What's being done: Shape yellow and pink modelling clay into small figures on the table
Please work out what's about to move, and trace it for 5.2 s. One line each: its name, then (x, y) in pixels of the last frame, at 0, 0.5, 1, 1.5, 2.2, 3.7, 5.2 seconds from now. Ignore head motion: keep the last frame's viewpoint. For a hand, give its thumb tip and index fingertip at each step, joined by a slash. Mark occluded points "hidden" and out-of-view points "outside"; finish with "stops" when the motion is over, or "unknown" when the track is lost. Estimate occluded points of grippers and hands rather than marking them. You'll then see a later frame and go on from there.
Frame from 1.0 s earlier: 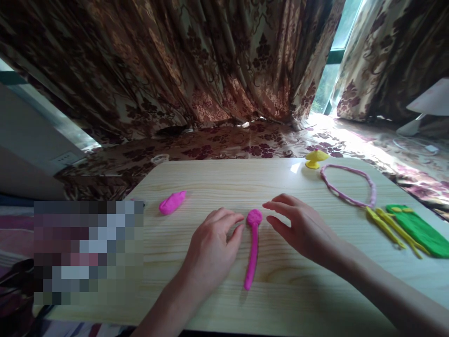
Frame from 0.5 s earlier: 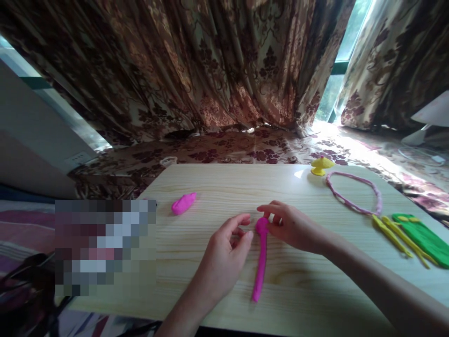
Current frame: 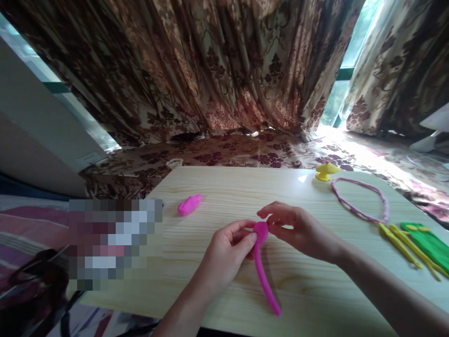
pink clay figure with round head and long stem: (257, 248) (254, 244) (254, 242) (254, 243) (252, 242) (253, 243) (267, 230)
left hand: (261, 232)/(262, 225) (247, 237)/(256, 225) (247, 243)/(258, 236) (248, 246)/(258, 236) (245, 243)/(256, 230) (245, 252)/(253, 238) (264, 229)/(267, 235)
right hand: (272, 229)/(262, 226) (271, 238)/(260, 237) (270, 243)/(254, 236) (271, 251)/(258, 247) (270, 253)/(248, 241) (271, 252)/(254, 248) (269, 237)/(264, 240)

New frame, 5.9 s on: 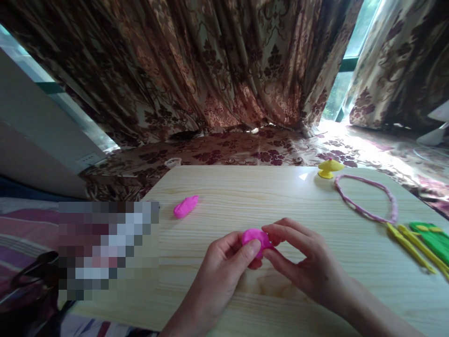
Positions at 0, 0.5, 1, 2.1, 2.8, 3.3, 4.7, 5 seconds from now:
pink clay figure with round head and long stem: (262, 243) (264, 239) (265, 245) (253, 228) (256, 193) (253, 192) (278, 207) (281, 208)
left hand: (259, 240)/(266, 247) (257, 240)/(259, 238) (259, 246)/(260, 243) (240, 217)/(249, 217) (256, 182)/(259, 183) (251, 182)/(254, 183) (280, 198)/(287, 199) (286, 204)/(291, 214)
right hand: (270, 253)/(262, 237) (263, 251)/(265, 247) (266, 254)/(267, 259) (265, 241)/(259, 242) (264, 214)/(258, 217) (265, 223)/(264, 230) (285, 194)/(277, 196) (288, 192)/(281, 201)

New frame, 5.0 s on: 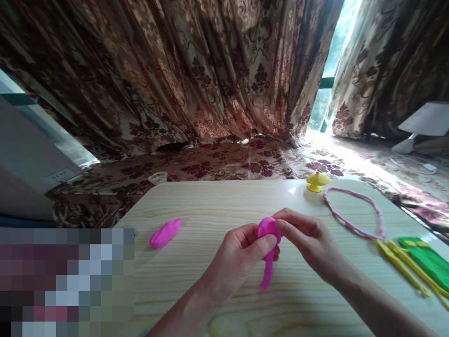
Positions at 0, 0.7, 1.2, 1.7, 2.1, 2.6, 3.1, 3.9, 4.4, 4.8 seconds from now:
pink clay figure with round head and long stem: (270, 240) (270, 238) (273, 245) (275, 248) (270, 244) (270, 246) (269, 248) (265, 246) (270, 252) (270, 252)
left hand: (275, 235)/(281, 246) (279, 242)/(280, 258) (283, 246)/(282, 263) (285, 249)/(288, 264) (279, 241)/(281, 253) (267, 229)/(275, 229) (268, 230)/(274, 228) (258, 224)/(267, 230) (260, 226)/(265, 231) (261, 226)/(265, 234)
right hand: (276, 221)/(270, 231) (271, 233)/(270, 243) (271, 234)/(274, 247) (272, 232)/(271, 245) (275, 223)/(267, 231) (271, 226)/(262, 226) (273, 223)/(266, 230) (266, 236)/(265, 242) (264, 242)/(256, 247) (264, 242)/(255, 251)

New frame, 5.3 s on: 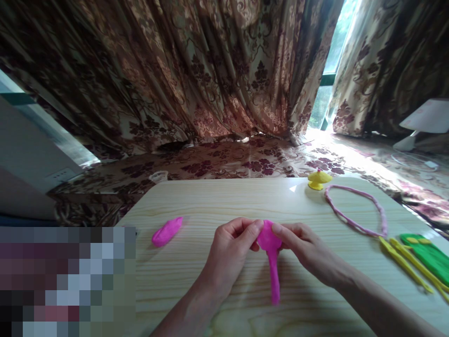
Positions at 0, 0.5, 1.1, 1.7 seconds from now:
pink clay figure with round head and long stem: (272, 250) (268, 245) (267, 240) (266, 232)
left hand: (262, 223)/(267, 232) (257, 220)/(260, 226) (260, 221)/(268, 236) (262, 223)/(268, 224)
right hand: (271, 227)/(261, 251) (267, 244)/(263, 257) (267, 247)/(273, 266) (268, 238)/(268, 250)

